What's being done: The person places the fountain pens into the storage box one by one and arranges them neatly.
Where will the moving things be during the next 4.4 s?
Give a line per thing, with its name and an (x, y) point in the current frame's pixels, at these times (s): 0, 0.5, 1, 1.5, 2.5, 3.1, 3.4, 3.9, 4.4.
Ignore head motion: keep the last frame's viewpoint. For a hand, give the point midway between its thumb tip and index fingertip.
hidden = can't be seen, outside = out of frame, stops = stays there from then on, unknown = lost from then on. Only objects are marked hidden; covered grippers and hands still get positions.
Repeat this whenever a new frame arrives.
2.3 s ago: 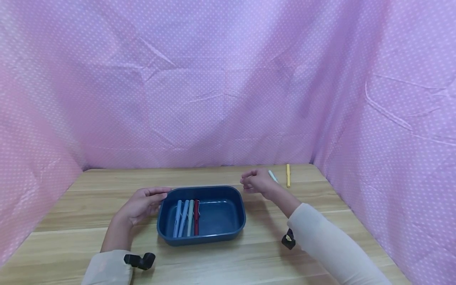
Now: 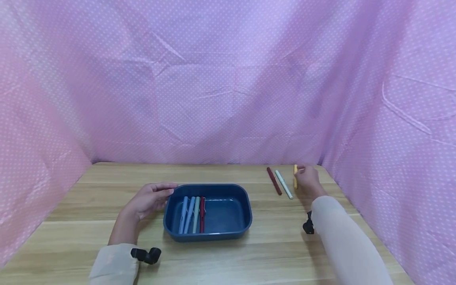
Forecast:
yellow fountain pen: (296, 177) (295, 176) (295, 176) (297, 177) (297, 176) (298, 175) (298, 172) (295, 168) (290, 166)
right hand: (298, 172) (296, 171) (295, 174) (294, 176) (295, 175) (295, 175) (295, 171) (293, 166) (286, 164)

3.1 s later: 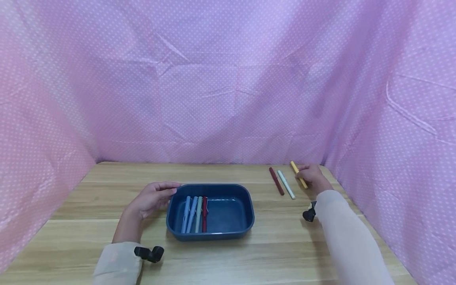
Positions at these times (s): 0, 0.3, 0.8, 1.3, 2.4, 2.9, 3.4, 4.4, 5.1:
yellow fountain pen: (299, 175) (299, 172) (297, 167) (291, 165) (281, 170) (273, 172) (267, 173) (252, 182) (240, 189)
right hand: (297, 175) (298, 172) (295, 166) (288, 164) (277, 170) (270, 173) (263, 174) (248, 184) (234, 190)

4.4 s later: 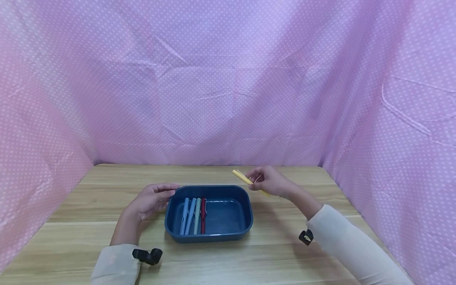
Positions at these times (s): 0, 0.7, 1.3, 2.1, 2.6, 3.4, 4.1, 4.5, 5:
yellow fountain pen: (251, 183) (239, 190) (229, 195) (217, 207) (212, 211) (211, 215) stops
right hand: (247, 185) (233, 191) (223, 194) (212, 205) (208, 209) (206, 216) (207, 216) (208, 215) (215, 209)

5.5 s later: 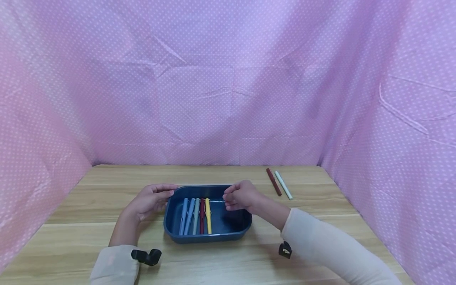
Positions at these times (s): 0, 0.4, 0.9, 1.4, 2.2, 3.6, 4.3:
right hand: (222, 197) (231, 190) (248, 186) (265, 180) (283, 176) (282, 183) (279, 184)

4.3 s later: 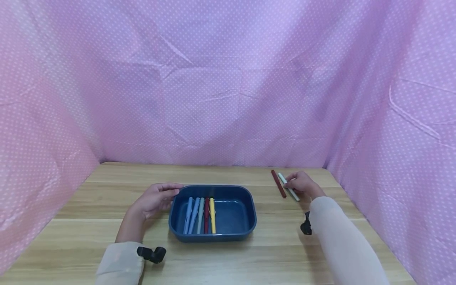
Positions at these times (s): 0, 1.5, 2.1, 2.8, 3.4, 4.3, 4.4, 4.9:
pale mint fountain pen: (289, 187) (290, 181) (278, 178) (262, 181) (252, 184) (242, 190) (240, 191) (232, 198)
right hand: (285, 186) (287, 177) (274, 173) (257, 176) (246, 180) (235, 184) (233, 186) (225, 193)

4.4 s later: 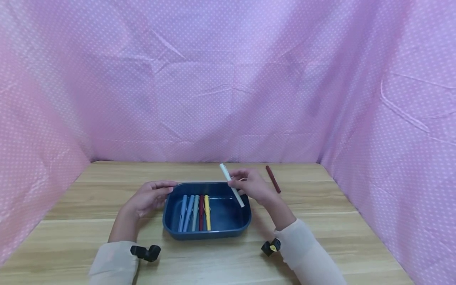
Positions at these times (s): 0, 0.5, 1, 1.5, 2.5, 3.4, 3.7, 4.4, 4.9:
pale mint fountain pen: (232, 185) (224, 192) (218, 198) (217, 205) (216, 208) (216, 210) stops
right hand: (226, 181) (219, 188) (213, 194) (211, 200) (210, 203) (211, 207) (211, 208) (210, 210) (212, 204)

